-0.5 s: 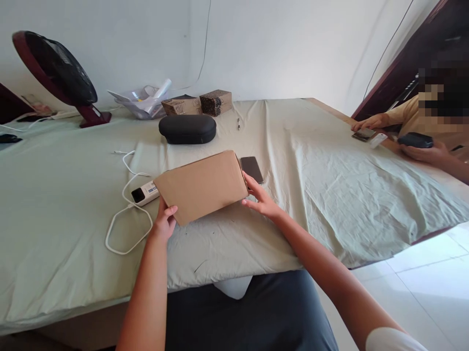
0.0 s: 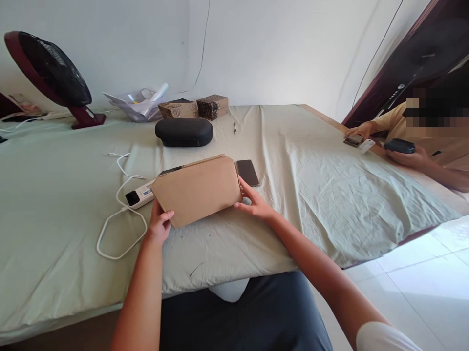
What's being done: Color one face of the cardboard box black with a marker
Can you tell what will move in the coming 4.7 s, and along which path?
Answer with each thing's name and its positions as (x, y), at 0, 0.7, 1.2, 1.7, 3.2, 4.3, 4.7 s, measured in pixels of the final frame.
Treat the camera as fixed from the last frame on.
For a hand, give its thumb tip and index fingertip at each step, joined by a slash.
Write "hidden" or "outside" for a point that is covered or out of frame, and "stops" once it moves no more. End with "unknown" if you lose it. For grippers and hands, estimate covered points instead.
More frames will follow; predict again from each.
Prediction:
cardboard box with black patch: (196, 190) (196, 194) (196, 195) (195, 195) (210, 188) (190, 185) (207, 189)
left hand: (172, 210)/(169, 196) (169, 210)/(170, 200) (167, 214)/(168, 200) (170, 210)/(170, 198) (189, 222)/(170, 188) (177, 211)/(157, 182) (201, 224)/(190, 191)
right hand: (234, 206)/(236, 174) (233, 216)/(233, 174) (232, 217)/(233, 174) (232, 217)/(233, 175) (244, 208)/(246, 167) (229, 214)/(224, 198) (229, 217)/(227, 179)

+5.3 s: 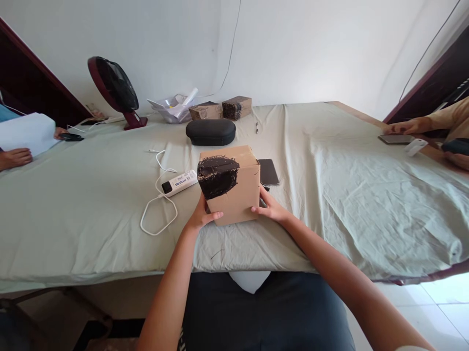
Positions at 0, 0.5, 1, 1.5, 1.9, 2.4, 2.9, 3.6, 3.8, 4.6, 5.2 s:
cardboard box with black patch: (229, 184) (227, 183) (228, 183) (228, 184) (229, 182) (230, 194) (217, 200) (217, 205) (214, 205) (216, 212) (228, 205)
black marker: (264, 186) (264, 186) (264, 186) (264, 186) (260, 187) (257, 188) (255, 189) (255, 196) (255, 198) (266, 237) hidden
left hand: (222, 213)/(217, 192) (220, 211)/(215, 190) (219, 210)/(215, 189) (219, 210)/(212, 184) (223, 212)/(208, 181) (230, 229)/(202, 196) (222, 234)/(185, 206) (219, 236)/(181, 206) (216, 237)/(176, 208) (224, 243)/(175, 208) (235, 244)/(195, 199)
right hand: (250, 209)/(249, 175) (268, 183)/(267, 172) (271, 187)/(266, 178) (264, 187)/(265, 176) (255, 196)/(247, 182) (250, 214)/(245, 188) (257, 191)/(253, 186) (253, 191)/(253, 194) (254, 193)/(254, 192) unknown

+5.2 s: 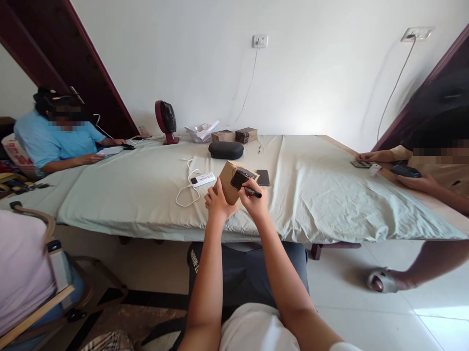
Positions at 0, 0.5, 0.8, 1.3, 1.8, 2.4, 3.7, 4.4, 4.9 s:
cardboard box with black patch: (234, 182) (239, 187) (233, 186) (235, 190) (231, 190) (230, 194) (210, 185) (223, 175) (223, 175)
black marker: (251, 191) (269, 186) (274, 185) (266, 192) (251, 197) (259, 196) (287, 186) (290, 188) (293, 190)
black marker cap: (259, 185) (259, 185) (259, 185) (259, 185) (259, 185) (259, 185) (259, 185) (243, 183) (251, 202)
left hand: (236, 205)/(217, 178) (229, 211)/(223, 178) (224, 210)/(213, 177) (229, 208)/(211, 179) (228, 208)/(210, 181) (223, 210)/(205, 180) (204, 203)/(192, 195) (252, 190)/(248, 183) (250, 198)/(248, 193)
right hand: (242, 189)/(243, 190) (260, 182)/(260, 185) (264, 182)/(266, 186) (255, 188)/(255, 191) (239, 193)/(239, 193) (244, 191)/(245, 191) (277, 180)/(278, 184) (281, 183)/(281, 186) (282, 184)/(282, 188)

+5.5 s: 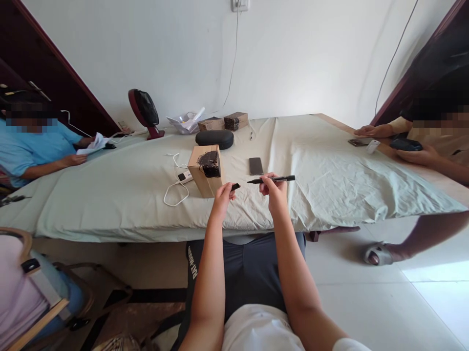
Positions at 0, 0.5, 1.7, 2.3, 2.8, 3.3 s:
cardboard box with black patch: (206, 170) (206, 170) (206, 170) (206, 170) (204, 164) (210, 180)
black marker: (273, 179) (260, 181) (236, 191) (245, 189) (235, 183) (235, 183)
black marker cap: (235, 186) (239, 187) (222, 197) (240, 185) (237, 174) hidden
left hand: (232, 180)/(238, 187) (235, 179)/(240, 188) (218, 179)/(226, 182) (201, 184)/(199, 183) (223, 176)/(189, 172) (211, 191)/(177, 175)
right hand: (262, 177)/(262, 181) (247, 179)/(250, 185) (231, 185)/(229, 193) (249, 191)/(245, 188) (244, 189)/(244, 180) (247, 185)/(247, 179)

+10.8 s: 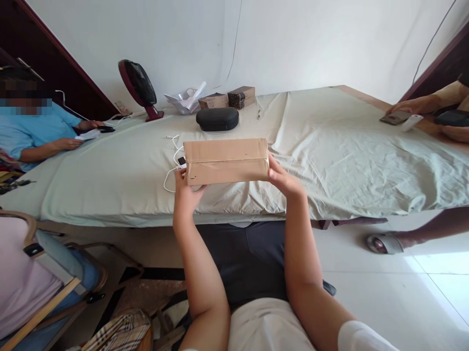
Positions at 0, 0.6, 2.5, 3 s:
cardboard box with black patch: (226, 162) (221, 162) (203, 175) (212, 158)
left hand: (209, 185)/(199, 174) (195, 173)/(197, 172) (186, 175)/(190, 167) (207, 163)/(182, 157)
right hand: (262, 169)/(256, 146) (252, 164)/(252, 154) (239, 171)/(226, 181) (227, 174)/(235, 152)

